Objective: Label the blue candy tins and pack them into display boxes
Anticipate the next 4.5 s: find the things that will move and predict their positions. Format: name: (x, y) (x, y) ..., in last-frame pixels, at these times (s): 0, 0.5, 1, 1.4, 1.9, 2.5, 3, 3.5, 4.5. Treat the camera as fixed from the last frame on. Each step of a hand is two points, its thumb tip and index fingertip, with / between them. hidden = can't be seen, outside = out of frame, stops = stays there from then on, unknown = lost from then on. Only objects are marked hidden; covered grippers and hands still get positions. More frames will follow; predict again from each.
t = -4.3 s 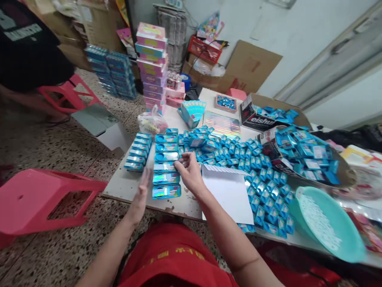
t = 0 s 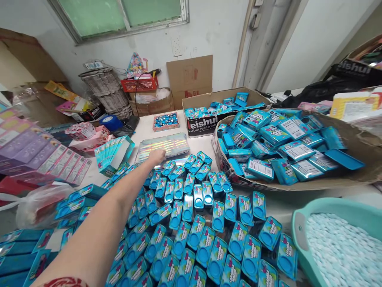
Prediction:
holographic sticker sheet: (164, 147) (167, 148) (185, 134) (222, 247) outside outside hidden hidden hidden
left hand: (166, 159)/(164, 158) (160, 148)/(160, 148) (177, 165)/(178, 171) outside/(134, 240) unknown

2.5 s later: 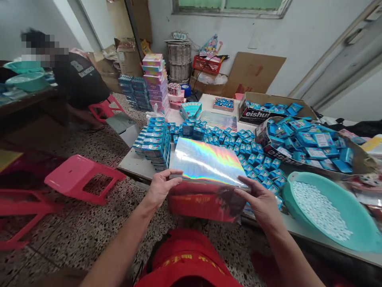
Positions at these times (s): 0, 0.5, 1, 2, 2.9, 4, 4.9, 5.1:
holographic sticker sheet: (206, 177) (187, 189) (184, 216) (173, 208) (200, 169) (223, 140) (206, 168) (205, 168)
left hand: (184, 179)/(183, 172) (162, 191)/(162, 186) (168, 195)/(171, 199) (153, 181)/(152, 181) (211, 152)/(210, 156) (222, 124)/(222, 132) (221, 152)/(219, 157) (221, 152)/(220, 156)
right hand: (235, 188)/(237, 177) (217, 190)/(219, 184) (193, 200)/(195, 184) (203, 186)/(200, 181) (220, 154)/(217, 152) unknown

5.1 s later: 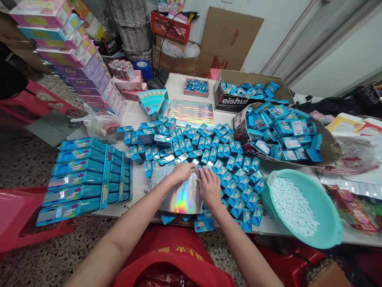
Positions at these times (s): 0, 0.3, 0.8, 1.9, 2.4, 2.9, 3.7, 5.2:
holographic sticker strip: hidden hidden (205, 184) (61, 174) (69, 172) (72, 168) stops
left hand: (194, 169)/(193, 173) (193, 168)/(192, 172) (196, 164)/(199, 160) (44, 174)/(48, 172) (34, 179)/(68, 167) (123, 230)/(123, 240) (186, 172)/(184, 165) (186, 172)/(184, 165)
right hand: (198, 178)/(198, 167) (199, 180)/(199, 175) (210, 183)/(213, 186) (68, 170)/(72, 171) (68, 167)/(92, 153) (189, 165)/(192, 161) (193, 177)/(193, 172) (196, 172)/(197, 173)

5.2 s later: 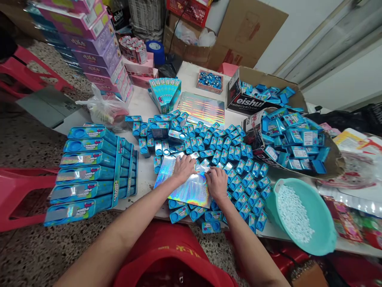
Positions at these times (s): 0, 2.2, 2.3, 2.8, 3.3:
right hand: (207, 172)/(208, 173) (184, 162)/(187, 155) (198, 167)/(201, 160) (198, 174)/(201, 165) (209, 175)/(210, 178)

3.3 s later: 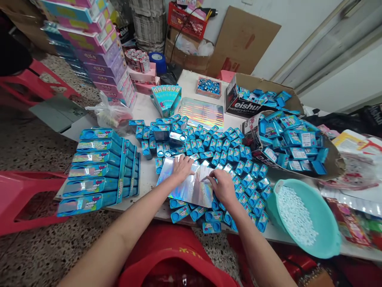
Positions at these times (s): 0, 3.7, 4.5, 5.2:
left hand: (193, 172)/(193, 164) (114, 185)/(118, 174) (190, 166)/(190, 167) (191, 166)/(190, 167)
right hand: (208, 175)/(209, 178) (193, 165)/(196, 160) (193, 172)/(194, 167) (194, 173)/(195, 172)

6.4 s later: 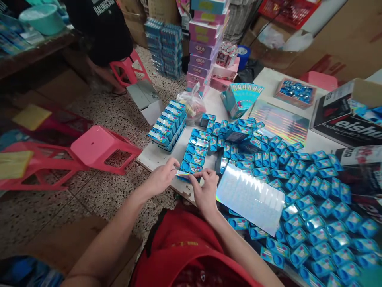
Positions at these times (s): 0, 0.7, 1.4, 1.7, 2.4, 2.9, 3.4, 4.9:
holographic sticker strip: hidden hidden hidden hidden (287, 193) (194, 168) (189, 167) (188, 163)
left hand: (175, 169)/(178, 168) (175, 179)/(178, 170) (249, 182)/(251, 170) (248, 183)/(248, 171) (275, 189)/(270, 172) (188, 166)/(191, 162) (180, 163)/(181, 161) (245, 180)/(246, 170)
right hand: (191, 174)/(192, 177) (189, 174)/(203, 169) (259, 181)/(262, 176) (259, 183)/(261, 179) (294, 195)/(299, 201) (205, 168)/(205, 172) (196, 165)/(205, 164) (265, 186)/(265, 190)

